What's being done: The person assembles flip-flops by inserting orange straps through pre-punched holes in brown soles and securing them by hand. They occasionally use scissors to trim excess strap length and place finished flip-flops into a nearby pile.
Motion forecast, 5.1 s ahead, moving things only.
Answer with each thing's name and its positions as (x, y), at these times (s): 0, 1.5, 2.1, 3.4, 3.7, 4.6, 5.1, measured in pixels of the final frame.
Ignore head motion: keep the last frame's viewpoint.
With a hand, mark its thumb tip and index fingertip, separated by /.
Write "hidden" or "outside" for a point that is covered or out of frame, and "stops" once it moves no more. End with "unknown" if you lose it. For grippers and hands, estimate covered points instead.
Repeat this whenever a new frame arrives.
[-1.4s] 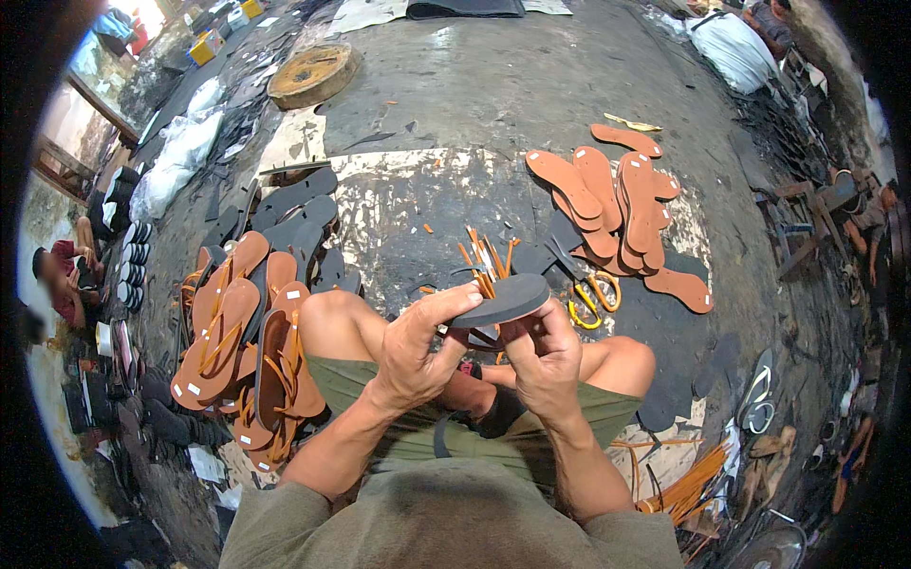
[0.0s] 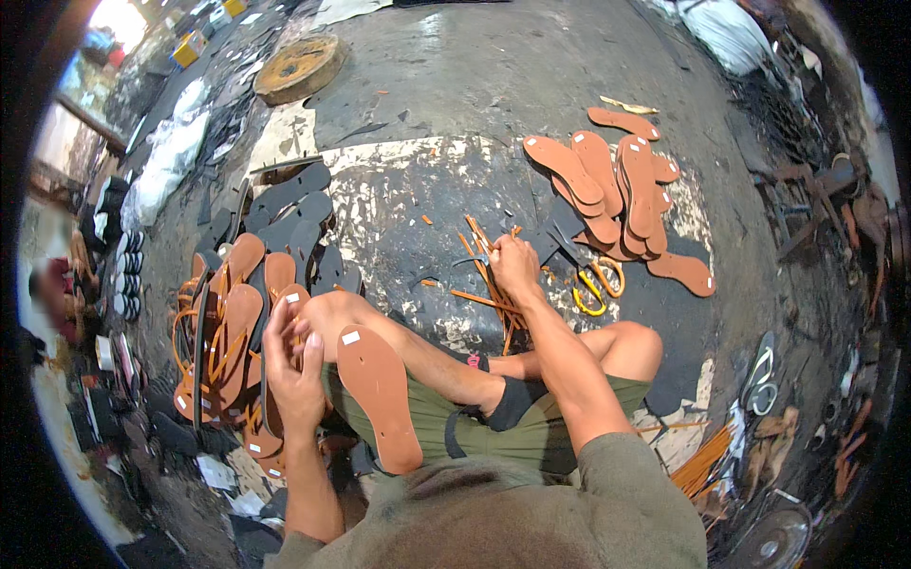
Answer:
brown flip-flop sole: (379, 395) (379, 395) (385, 411) (457, 317) (433, 288) (452, 319) (430, 300)
orange flip-flop strap: hidden (418, 309) (534, 428) (459, 313) (493, 258) (480, 399) (480, 353)
left hand: (315, 335)/(282, 300) (418, 323)/(417, 277) (376, 384)/(357, 342) (424, 325)/(428, 276) (392, 283)/(392, 266) (450, 290)/(468, 259) (439, 291)/(434, 263)
right hand: (494, 253)/(500, 248) (439, 327)/(432, 312) outside (466, 319)/(473, 306) (445, 384)/(437, 357) (478, 327)/(470, 320) (504, 260)/(507, 246)

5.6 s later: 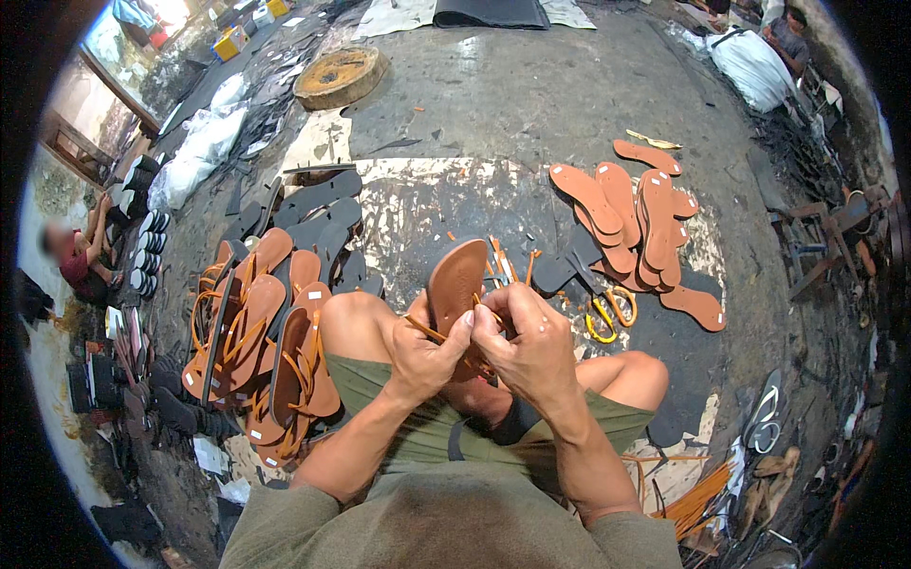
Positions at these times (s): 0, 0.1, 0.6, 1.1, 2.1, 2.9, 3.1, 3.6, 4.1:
brown flip-flop sole: (457, 299) (461, 299) (441, 291) (488, 298) (437, 307) (223, 337) stops
brown flip-flop sole: (587, 196) (587, 196) (587, 196) (587, 196) (587, 196) (354, 352) (385, 400) stops
orange flip-flop strap: (463, 346) (464, 346) (465, 335) (456, 337) (440, 338) (217, 331) stops
orange flip-flop strap: hidden hidden hidden hidden hidden (502, 269) (506, 279) (476, 318) (477, 306)
left hand: (470, 316)/(466, 288) (467, 316)/(463, 288) (457, 307)/(450, 284) (489, 344)/(477, 276) (406, 322)/(398, 290) (331, 322)/(301, 278) (337, 334)/(312, 295) (474, 318)/(478, 305) (456, 307)/(448, 260)
right hand: (482, 308)/(494, 305) (482, 308)/(494, 305) (472, 304)/(483, 292) (505, 302)/(502, 302) (442, 307)/(447, 297) (502, 278)/(512, 274) (511, 280)/(518, 273) (488, 300)/(491, 274) (490, 307)/(493, 291)

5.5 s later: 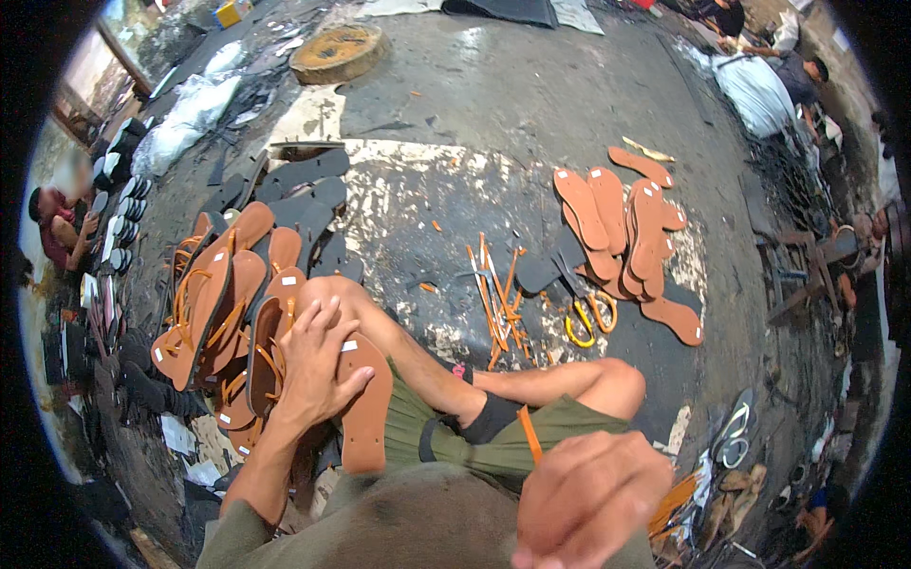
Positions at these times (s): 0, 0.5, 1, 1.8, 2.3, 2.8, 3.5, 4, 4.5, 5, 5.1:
brown flip-flop sole: (363, 398) (425, 325) (438, 320) (453, 305) (460, 300) (467, 307) (519, 273) (506, 270) (420, 283) (443, 291) (447, 293)
orange flip-flop strap: (531, 434) (443, 326) hidden hidden hidden (474, 308) (461, 334) (452, 352) (471, 334) (446, 346) (447, 345)
left hand: (364, 373)/(349, 319) (410, 323)/(415, 299) (427, 328)/(430, 298) (443, 319)/(446, 280) (454, 317)/(455, 265) (445, 308)/(456, 276) (465, 309)/(465, 281) (418, 286)/(430, 260) (422, 253)/(426, 226) (461, 299)/(462, 277) (466, 304)/(464, 280)
right hand: (544, 522)/(538, 508) (450, 340)/(455, 327) (444, 340)/(455, 329) (457, 317)/(463, 303) (466, 307)/(471, 298) (476, 317)/(482, 307) (502, 283)/(493, 275) (514, 283)/(496, 270) (528, 299)/(556, 290) (484, 301)/(495, 300) (479, 303)/(491, 305)

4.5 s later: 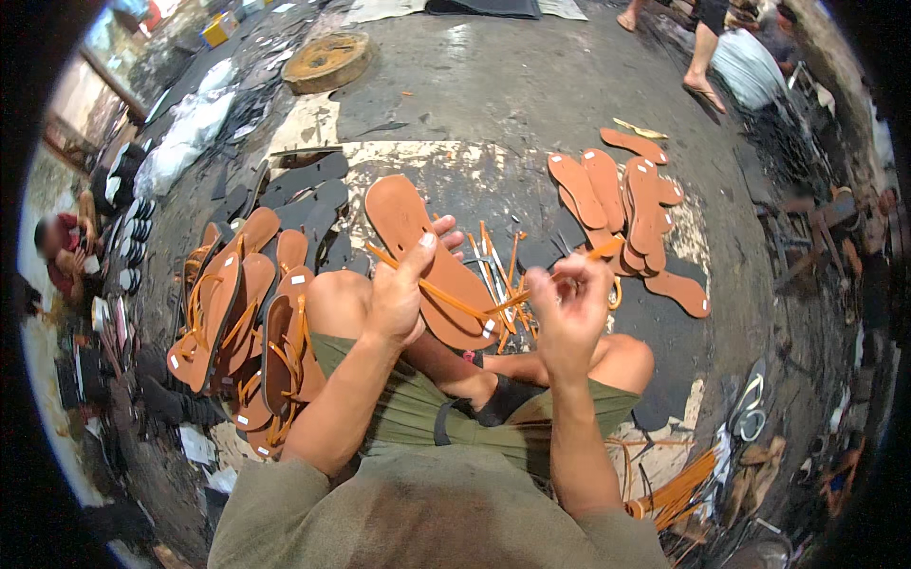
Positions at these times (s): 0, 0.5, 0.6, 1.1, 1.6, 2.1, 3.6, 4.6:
brown flip-flop sole: (428, 263) (451, 270) (455, 272) (471, 270) (490, 272) (307, 310) hidden (304, 404)
orange flip-flop strap: (481, 313) (456, 324) (458, 323) (454, 300) (368, 328) (295, 350) hidden hidden
orange flip-flop strap: hidden hidden hidden hidden hidden hidden (480, 249) (463, 275)
left hand: (430, 236)/(432, 212) (469, 279)/(469, 258) (474, 283)/(471, 260) (484, 298)/(444, 224) (471, 302)/(477, 254) (270, 309)/(265, 263) (351, 278)/(342, 250) (455, 290)/(454, 247)
right hand: (533, 275)/(560, 264) (491, 278)/(502, 277) (486, 280)/(499, 282) (473, 301)/(485, 285) (482, 295)/(492, 294) (537, 202)/(540, 201) (473, 256)/(479, 254) (479, 292)/(480, 276)

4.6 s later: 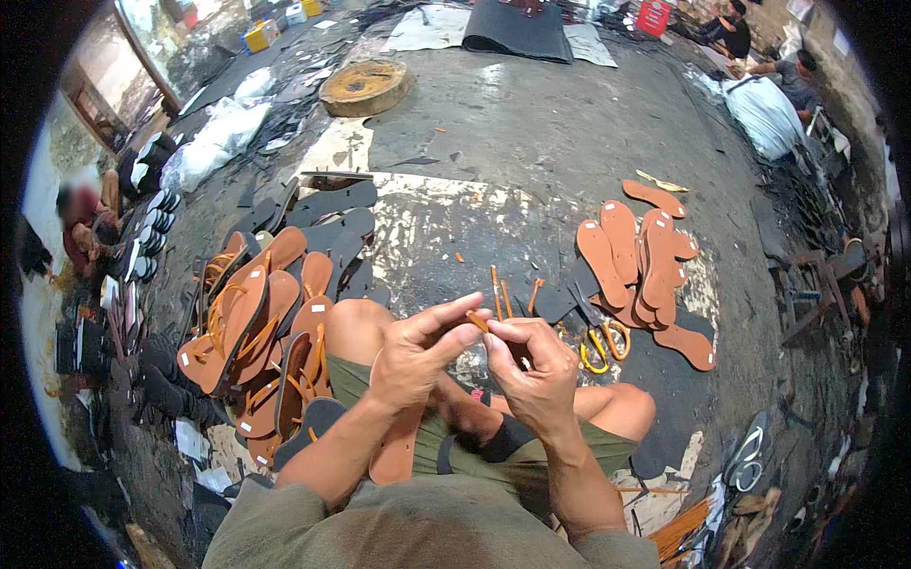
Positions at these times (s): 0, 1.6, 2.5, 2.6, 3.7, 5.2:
brown flip-flop sole: (397, 438) (477, 332) (507, 339) (496, 349) (470, 328) (484, 318)
orange flip-flop strap: (478, 321) (480, 340) (462, 406) (469, 425) (449, 356) hidden
left hand: (469, 334)/(472, 294) (452, 352)/(462, 301) (457, 333)/(467, 308) (462, 329)/(472, 303) (478, 341)/(477, 318) (455, 349)/(458, 299)
right hand: (492, 338)/(494, 324) (482, 346)/(489, 337) (507, 353)/(489, 344) (502, 363)/(484, 354) (487, 334)/(499, 331) (469, 341)/(477, 332)

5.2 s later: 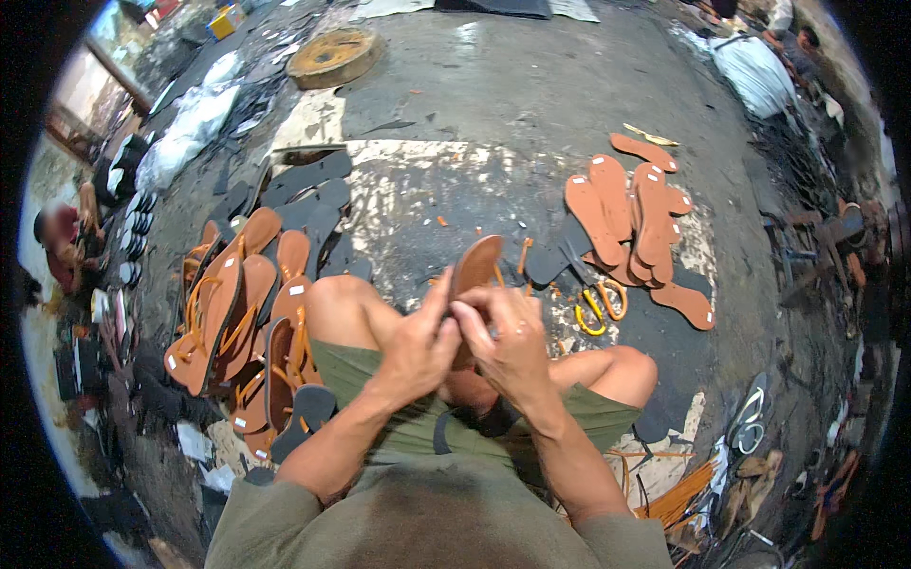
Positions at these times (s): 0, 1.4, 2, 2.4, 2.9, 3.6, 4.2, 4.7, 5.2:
brown flip-flop sole: (473, 284) (280, 374) stops
brown flip-flop sole: (592, 219) (592, 219) (592, 219) (592, 219) (393, 370) (458, 310) (454, 295) (509, 272) (502, 277)
orange flip-flop strap: hidden (458, 266) (437, 267) (447, 286) (535, 423) (490, 337) (467, 291) (504, 281) (448, 332)
left hand: (444, 320)/(443, 265) (434, 246)/(433, 217) (427, 279)/(426, 236) (424, 302)/(422, 261) (390, 347)/(387, 321) (447, 328)/(452, 277) (426, 286)/(431, 260) (451, 309)/(457, 275) (379, 278)/(399, 254)
right hand: (458, 311)/(466, 300) (475, 292)/(479, 282) (468, 294)/(460, 272) (458, 312)/(462, 296) (539, 475)/(546, 471) (462, 316)/(473, 308) (474, 309)/(485, 290) (504, 291)/(493, 286) (520, 293)/(503, 280)

